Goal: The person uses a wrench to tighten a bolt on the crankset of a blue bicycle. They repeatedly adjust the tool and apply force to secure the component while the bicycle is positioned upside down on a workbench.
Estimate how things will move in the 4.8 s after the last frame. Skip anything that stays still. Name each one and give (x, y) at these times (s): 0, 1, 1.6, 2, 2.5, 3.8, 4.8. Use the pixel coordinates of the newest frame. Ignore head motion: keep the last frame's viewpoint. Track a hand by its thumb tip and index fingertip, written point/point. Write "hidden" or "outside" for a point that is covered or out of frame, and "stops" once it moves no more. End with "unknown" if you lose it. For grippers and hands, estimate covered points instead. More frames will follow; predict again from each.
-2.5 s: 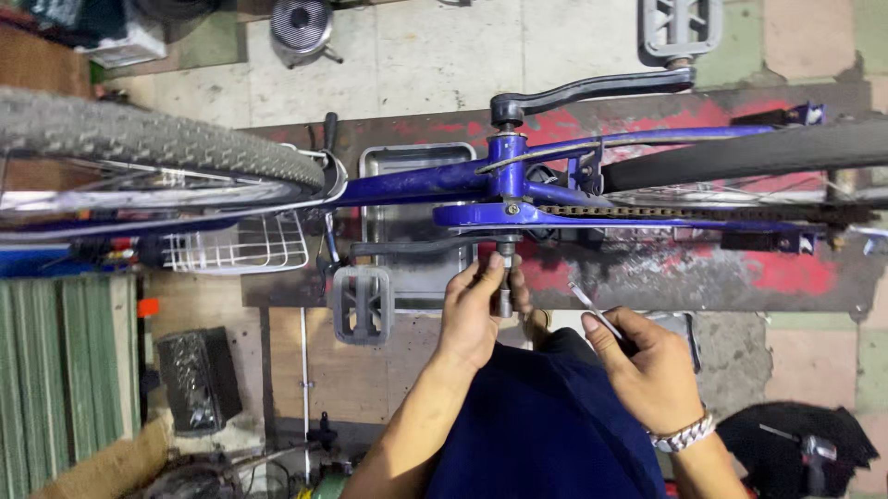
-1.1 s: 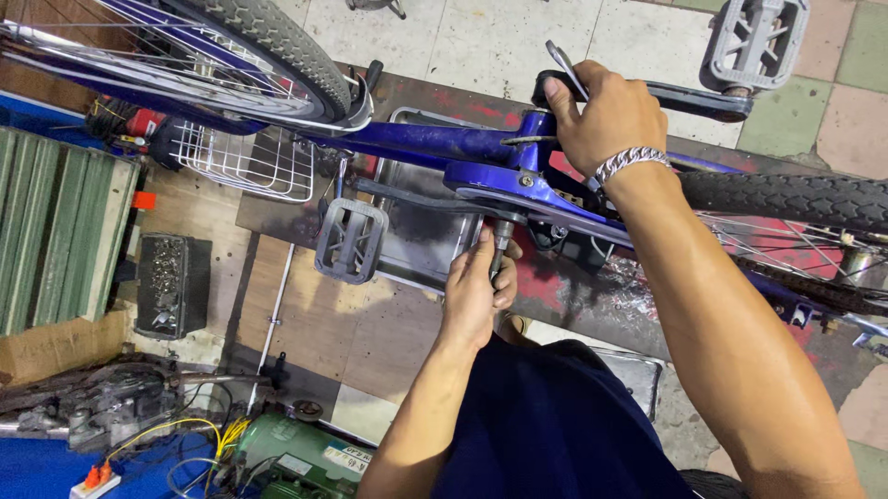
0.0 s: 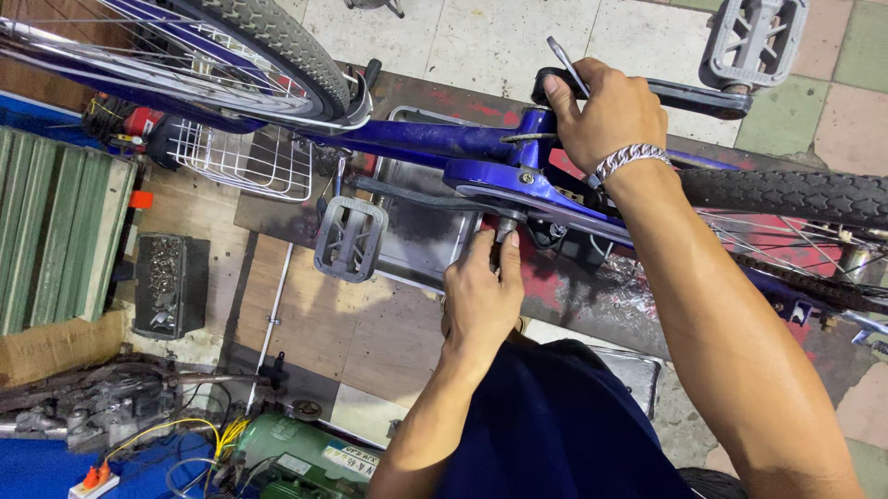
left hand: (511, 240)/(499, 236) (489, 228)/(512, 251) (507, 228)/(506, 242) (497, 226)/(515, 257) (509, 226)/(508, 250) (498, 225)/(519, 252) (504, 222)/(517, 249)

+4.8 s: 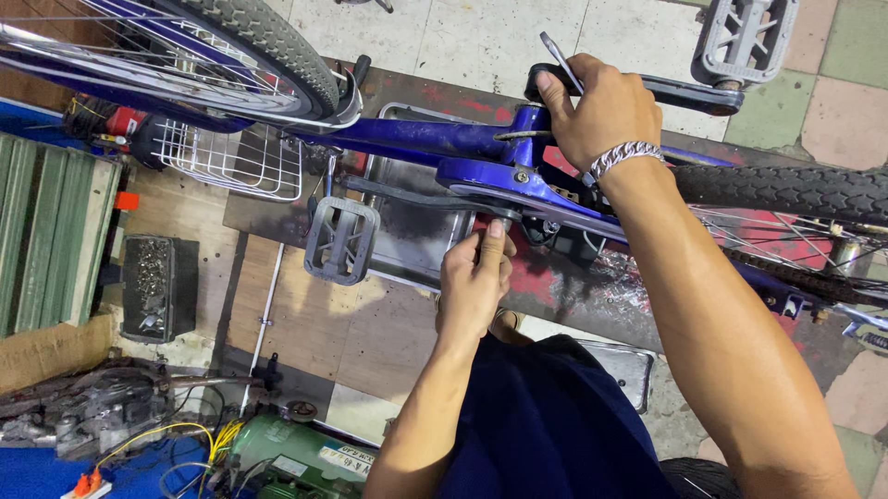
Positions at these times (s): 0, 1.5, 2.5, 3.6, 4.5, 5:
silver open-end wrench: (569, 72) (568, 72) (568, 71) (571, 71) (607, 300) (489, 276)
metal crank puller bolt: (495, 247) (494, 248) (490, 256) (495, 243) (504, 280) (504, 280)
black drive-side crank arm with gray pedal: (405, 197) (405, 197) (405, 197) (405, 197) (444, 220) (451, 236)
left hand: (498, 220)/(510, 247) (512, 235)/(495, 224) (477, 223)/(509, 244) (497, 232)/(483, 232) (448, 235)/(433, 220) (462, 247)/(459, 230)
right hand: (539, 80)/(569, 70) (537, 79)/(568, 71) (535, 79)/(565, 76) (547, 72)/(570, 62) (542, 281)/(556, 276) (514, 231)/(485, 247)

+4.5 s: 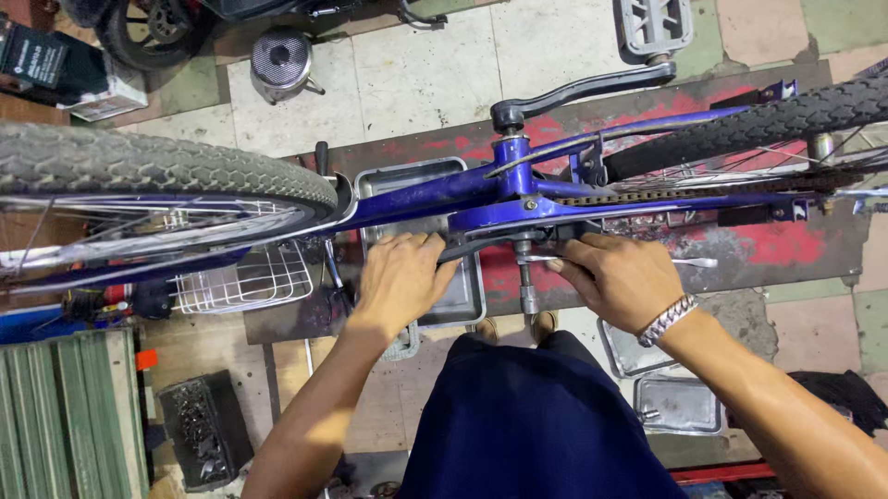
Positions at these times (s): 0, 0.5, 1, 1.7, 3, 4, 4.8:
silver open-end wrench: (622, 261) (505, 284) (620, 300) (596, 279) (630, 277) (622, 291) (497, 292)
metal crank puller bolt: (526, 277) (526, 277) (526, 277) (526, 277) (527, 285) (526, 289) (521, 295)
black drive-side crank arm with gray pedal: (447, 251) (457, 264) (458, 264) (452, 273) (451, 267) (454, 266) (459, 269)
left hand: (455, 263)/(436, 255) (471, 268)/(461, 254) (464, 266)/(450, 260) (453, 273)/(438, 273) (446, 279)/(430, 266) (450, 273)/(434, 268) (471, 269)/(463, 255)
right hand: (557, 268)/(567, 258) (509, 234)/(490, 260) (588, 287)/(599, 297) (558, 286)/(571, 286) (578, 285)/(608, 281) (606, 293)/(626, 293) (475, 295)/(476, 292)

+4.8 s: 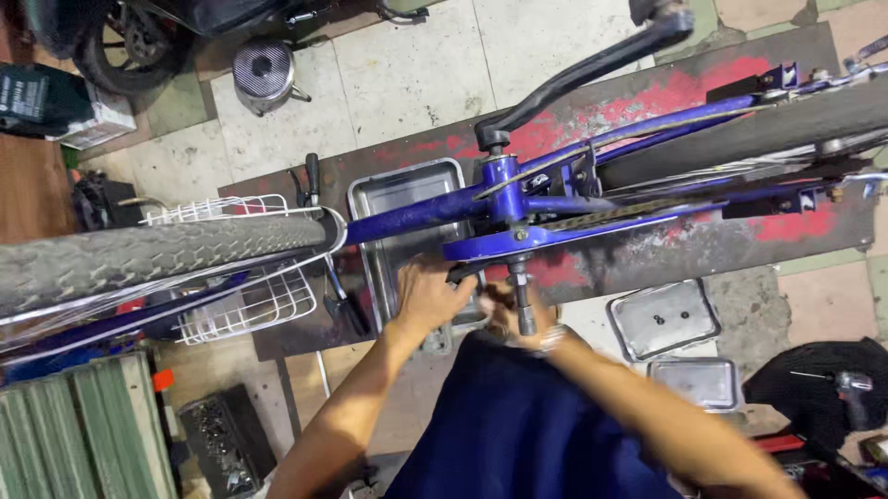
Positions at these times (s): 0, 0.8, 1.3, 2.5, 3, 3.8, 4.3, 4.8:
silver open-end wrench: (499, 294) (559, 288) (646, 259) (505, 287) (578, 322) (602, 291) (645, 265) (612, 253)
metal crank puller bolt: (523, 298) (528, 287) (528, 287) (535, 287) (532, 290) (535, 281) (531, 290) (535, 282)
left hand: (470, 274)/(460, 260) (465, 282)/(440, 250) (473, 275)/(446, 265) (485, 278)/(464, 266) (481, 281)/(456, 268) (529, 269)/(544, 266) (469, 271)/(448, 253) (472, 266)/(453, 262)
right hand: (477, 299)/(478, 295) (554, 293)/(556, 306) (610, 273)/(623, 258) (498, 283)/(479, 298) (537, 309)/(543, 311) (597, 306)/(603, 308) (604, 272)/(635, 266) (585, 264)/(606, 256)

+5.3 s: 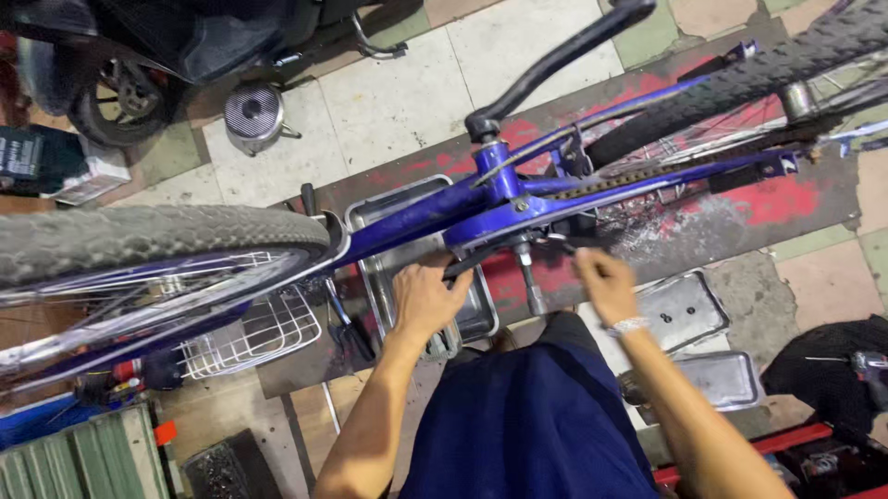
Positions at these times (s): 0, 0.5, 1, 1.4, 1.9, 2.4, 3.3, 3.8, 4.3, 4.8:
silver open-end wrench: (569, 245) (634, 227) (519, 283) (563, 265) (617, 246) (620, 240) (573, 271) (622, 245) (616, 240) (504, 282)
left hand: (470, 270)/(456, 268) (467, 269)/(454, 263) (480, 266)/(473, 255) (484, 263)/(477, 257) (480, 265)/(471, 261) (475, 265)/(464, 261) (471, 265)/(460, 260) (455, 275)/(437, 265) (451, 279)/(432, 262) (481, 265)/(469, 256)
right hand: (568, 247)/(572, 267) (583, 252)/(630, 235) (527, 264)/(500, 281) (560, 249)/(566, 283) (618, 249)/(636, 263) (566, 254)/(637, 243) (591, 257)/(596, 290) (613, 217)/(649, 253) (604, 204)/(644, 233) (489, 245)/(483, 261)

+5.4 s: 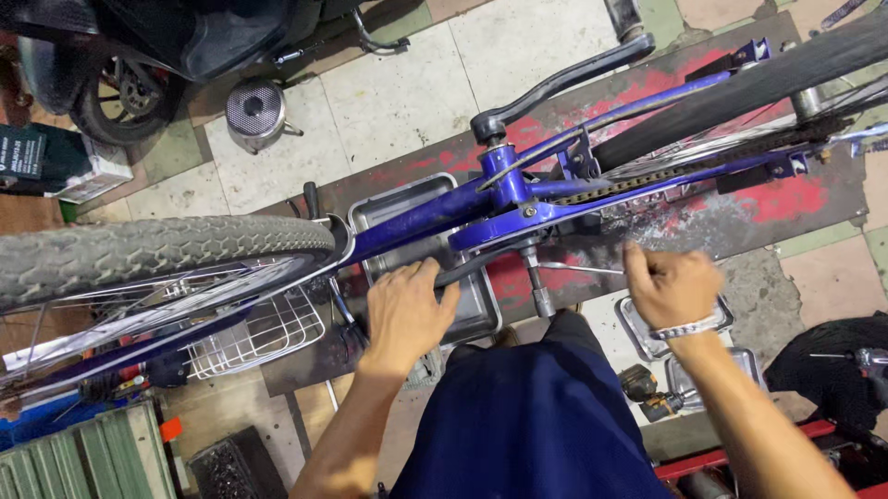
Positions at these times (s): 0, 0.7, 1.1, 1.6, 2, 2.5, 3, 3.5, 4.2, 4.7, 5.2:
silver open-end wrench: (617, 272) (513, 284) (575, 282) (614, 247) (582, 251) (596, 241) (595, 269) (571, 270) stops
metal crank puller bolt: (536, 280) (534, 283) (537, 280) (535, 281) (535, 279) (535, 259) (522, 267) (489, 264) stops
black drive-side crank arm with gray pedal: (455, 273) (468, 271) (459, 272) (457, 276) (455, 274) (448, 278) (425, 273) stops
left hand: (454, 283)/(436, 277) (474, 273)/(460, 266) (463, 276)/(447, 268) (454, 285)/(431, 274) (458, 278)/(434, 269) (455, 269)/(434, 254) (524, 290)/(535, 282) (509, 277)/(500, 274) (503, 278)/(492, 272) (501, 276)/(487, 265) (492, 281)/(492, 273)
right hand: (624, 243)/(639, 273) (517, 249)/(498, 262) (578, 263)/(584, 283) (630, 215)/(659, 254) (590, 219)/(597, 239) (589, 248)/(613, 248) (577, 272)/(592, 293) (563, 278)/(568, 283) stops

